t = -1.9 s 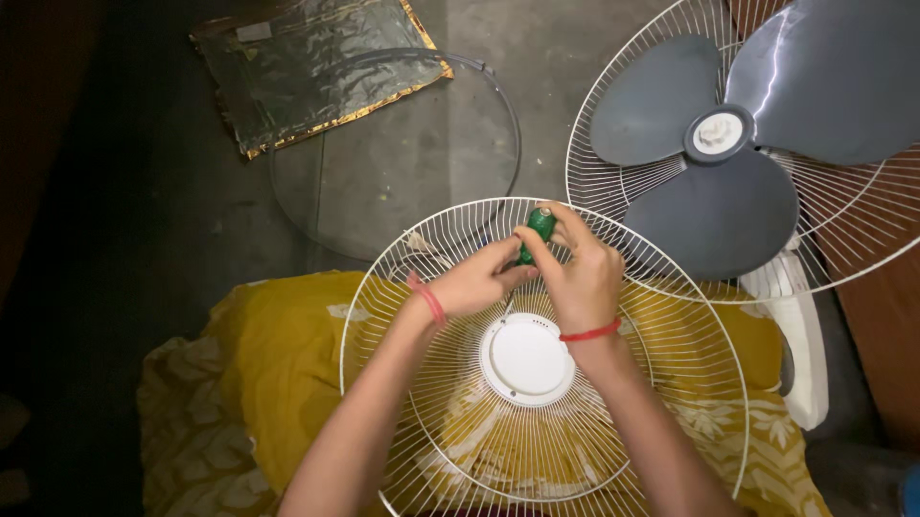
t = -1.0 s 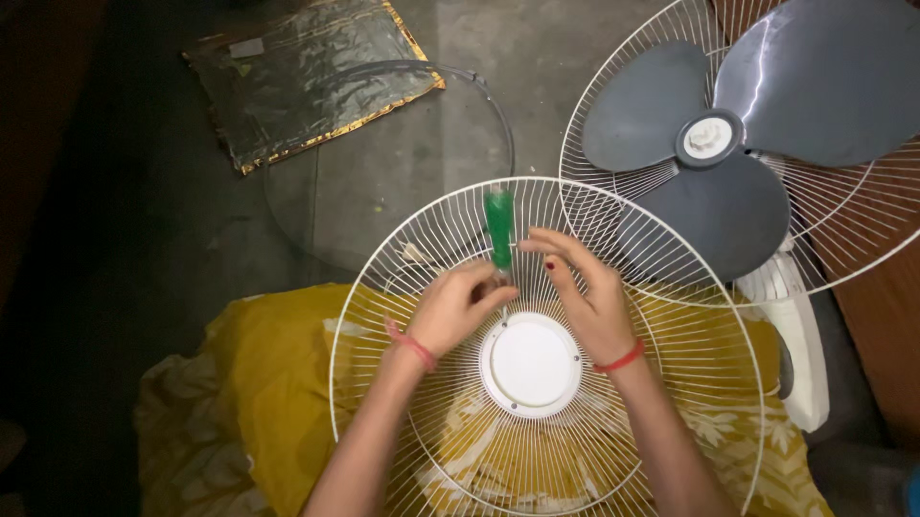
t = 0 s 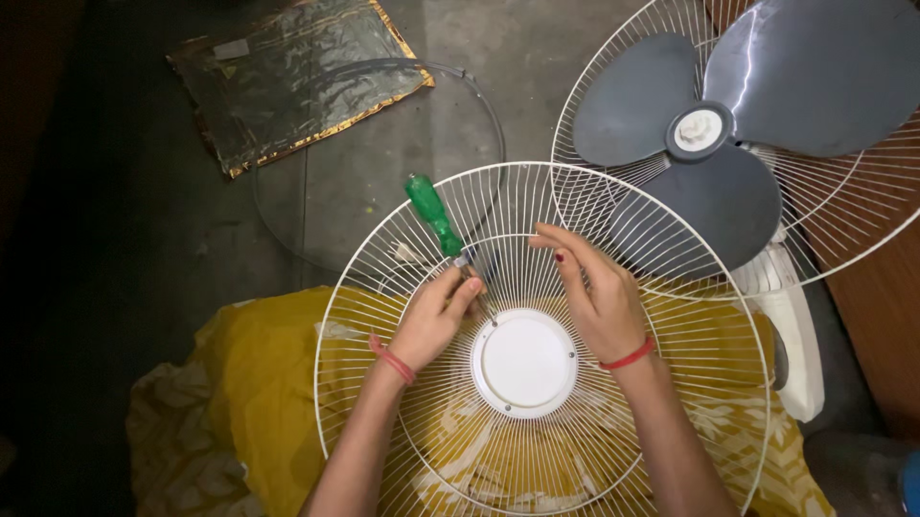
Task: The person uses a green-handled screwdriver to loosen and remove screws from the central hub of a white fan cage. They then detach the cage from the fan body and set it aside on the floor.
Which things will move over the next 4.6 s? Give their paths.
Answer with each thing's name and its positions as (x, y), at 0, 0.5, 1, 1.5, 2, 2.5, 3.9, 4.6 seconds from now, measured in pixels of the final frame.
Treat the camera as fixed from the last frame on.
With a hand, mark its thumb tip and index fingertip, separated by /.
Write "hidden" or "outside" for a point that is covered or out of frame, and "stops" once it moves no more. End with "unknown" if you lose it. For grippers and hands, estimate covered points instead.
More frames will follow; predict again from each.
green-handled screwdriver: (450, 246) (491, 257) (508, 264) (505, 265) (506, 264) (516, 262) (497, 264) (502, 261)
left hand: (477, 282)/(482, 294) (496, 299)/(492, 299) (501, 304)/(496, 291) (499, 310)/(492, 304) (501, 312)/(492, 315) (504, 315)/(497, 308) (495, 320)/(490, 311) (509, 322)/(484, 313)
right hand: (560, 250)/(543, 223) (547, 235)/(542, 193) (542, 150)/(521, 217) (551, 155)/(528, 224) (524, 164)/(523, 219) (551, 181)/(523, 218) (493, 198)/(486, 210) (509, 166)/(496, 201)

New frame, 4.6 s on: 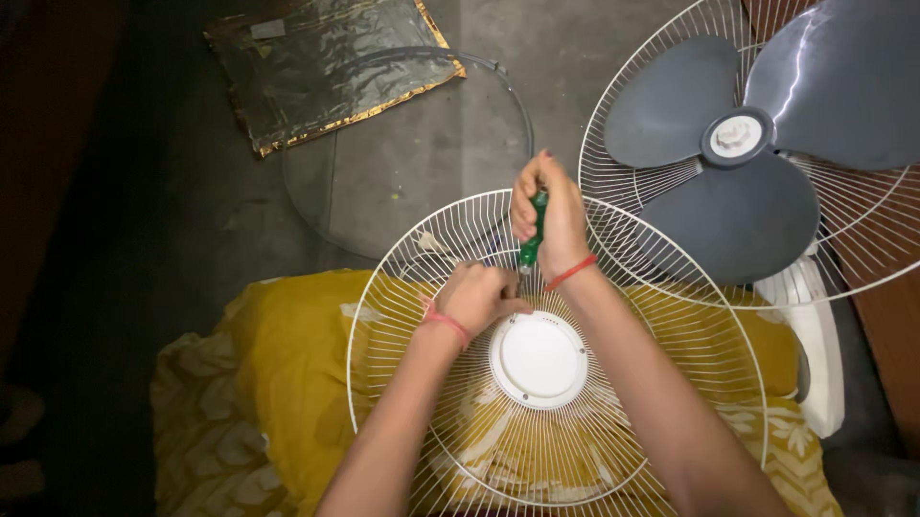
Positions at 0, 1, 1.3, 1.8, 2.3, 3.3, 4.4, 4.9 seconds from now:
green-handled screwdriver: (529, 251) (505, 264) (505, 266) (550, 269) (535, 259) (523, 250) (516, 324) (518, 331)
left hand: (530, 313)/(505, 303) (475, 204)/(496, 203) (444, 197)/(477, 200) (433, 190)/(470, 198) (448, 191)/(479, 200) (508, 223)/(511, 212) (527, 342)/(521, 322) (530, 354)/(524, 333)
right hand: (545, 155)/(529, 190) (502, 186)/(496, 235) (495, 180)/(506, 235) (581, 183)/(588, 236) (555, 168)/(561, 220) (552, 170)/(520, 206) (646, 272)/(669, 228) (643, 269)/(669, 227)

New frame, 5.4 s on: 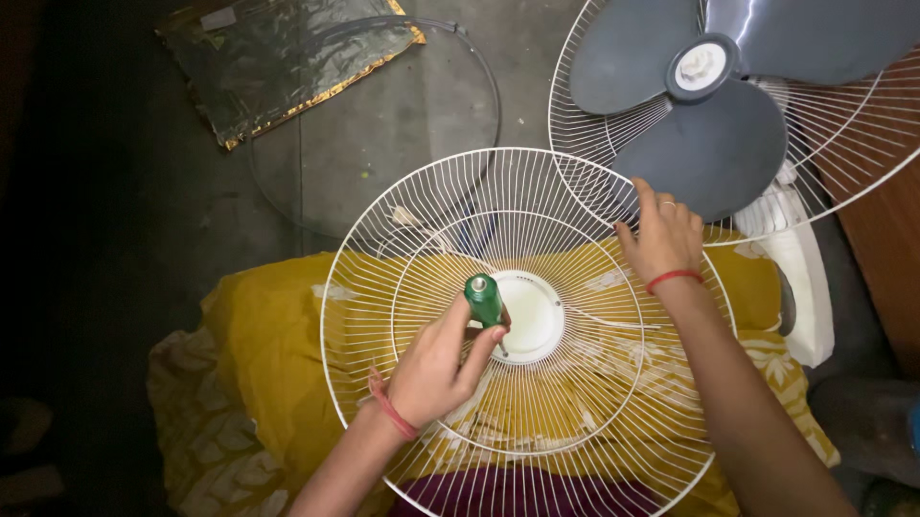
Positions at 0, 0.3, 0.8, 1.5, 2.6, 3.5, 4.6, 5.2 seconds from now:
green-handled screwdriver: (489, 310) (498, 315) (508, 320) (522, 330) (556, 238) (562, 249) (571, 253) (576, 242)
left hand: (499, 332)/(497, 305) (508, 336)/(501, 322) (520, 343)/(514, 331) (520, 346)/(524, 328) (574, 254)/(553, 237) (579, 262)/(566, 241) (571, 277)/(570, 266) (588, 271)/(583, 266)
right hand: (619, 228)/(642, 180) (588, 198)/(556, 171) (512, 208)/(533, 295) (565, 233)/(537, 289) (668, 231)/(648, 214) (667, 232)/(646, 213) (620, 145)/(597, 211) (640, 159)/(595, 178)

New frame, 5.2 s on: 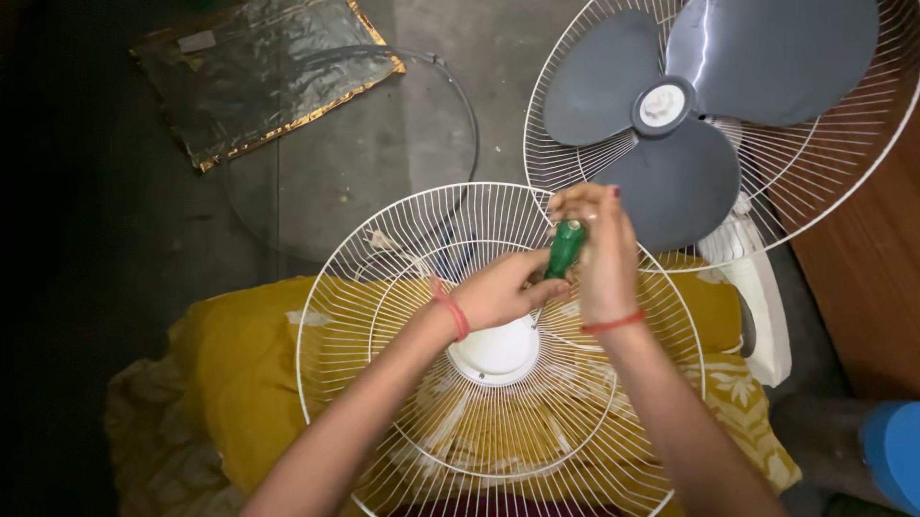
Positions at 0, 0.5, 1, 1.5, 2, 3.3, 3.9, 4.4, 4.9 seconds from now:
green-handled screwdriver: (558, 266) (526, 268) (541, 263) (546, 265) (544, 263) (552, 263) (553, 255) (562, 264) (571, 272)
left hand: (569, 293)/(564, 288) (544, 280)/(548, 262) (555, 284)/(539, 261) (559, 287)/(546, 268) (557, 282)/(548, 267) (563, 281)/(548, 267) (562, 277)/(545, 272) (572, 283)/(563, 268) (579, 295)/(552, 281)
right hand: (616, 189)/(575, 205) (608, 235)/(584, 228) (613, 233)/(590, 223) (616, 234)/(592, 224) (615, 234)/(592, 224) (610, 235)/(586, 226) (608, 138)/(538, 165) (586, 156)/(598, 210) (596, 174)/(606, 223)

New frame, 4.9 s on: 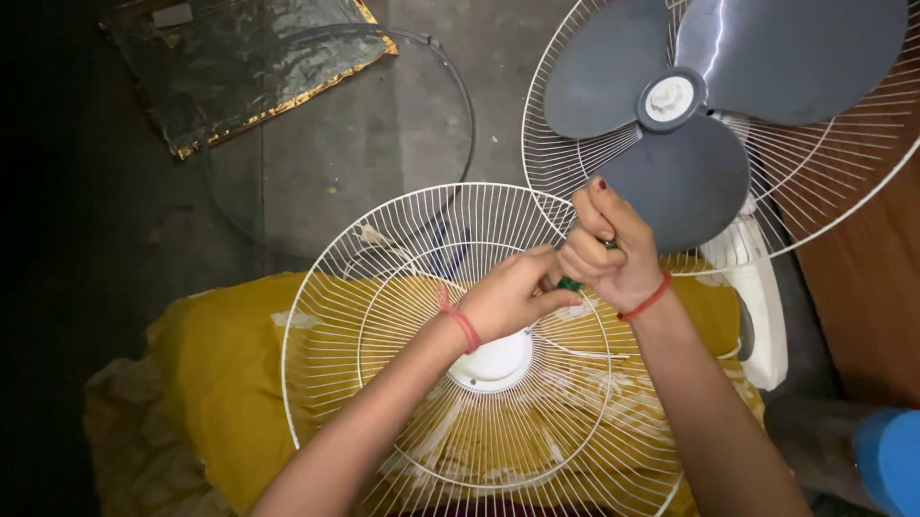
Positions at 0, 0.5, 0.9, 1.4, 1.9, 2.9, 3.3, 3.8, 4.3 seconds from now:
left hand: (579, 305)/(551, 288) (580, 300)/(555, 288) (580, 302)/(564, 289) (583, 303)/(572, 292) (578, 297)/(556, 272) (575, 295)/(551, 269) (572, 295)/(556, 272) (566, 298)/(568, 280) (557, 303)/(559, 296)
right hand: (603, 179)/(612, 231) (628, 172)/(614, 223) (642, 181)/(616, 229) (656, 187)/(625, 235) (657, 195)/(620, 189) (648, 217)/(623, 207) (620, 159)/(558, 207) (606, 163)/(585, 223) (639, 186)/(596, 225)

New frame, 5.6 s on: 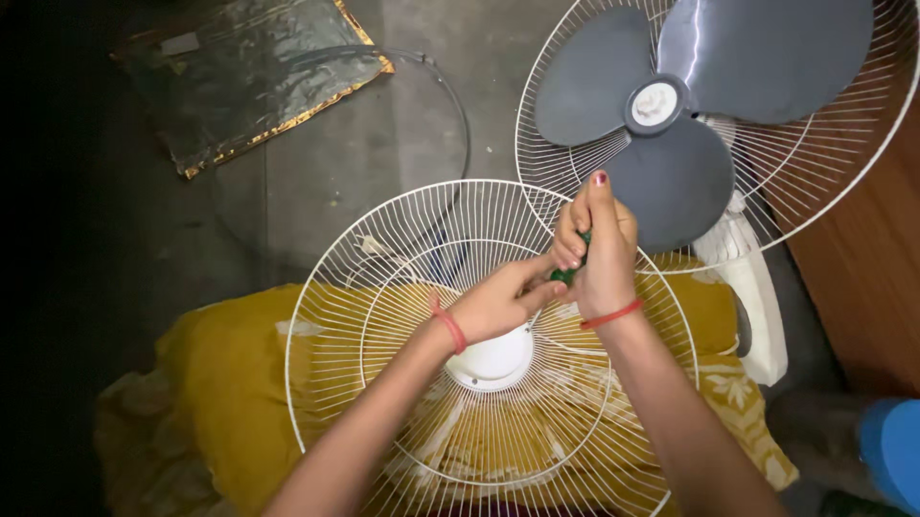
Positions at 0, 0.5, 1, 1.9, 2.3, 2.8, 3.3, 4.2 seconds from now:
green-handled screwdriver: (563, 273) (582, 271) (571, 260) (563, 267) stops
left hand: (564, 290)/(577, 264) (546, 302)/(552, 289) (549, 310)/(549, 300) (548, 308)/(543, 296) stops
right hand: (607, 174)/(590, 223) (657, 157)/(638, 226) (659, 149)/(593, 205) (626, 169)/(584, 220) stops

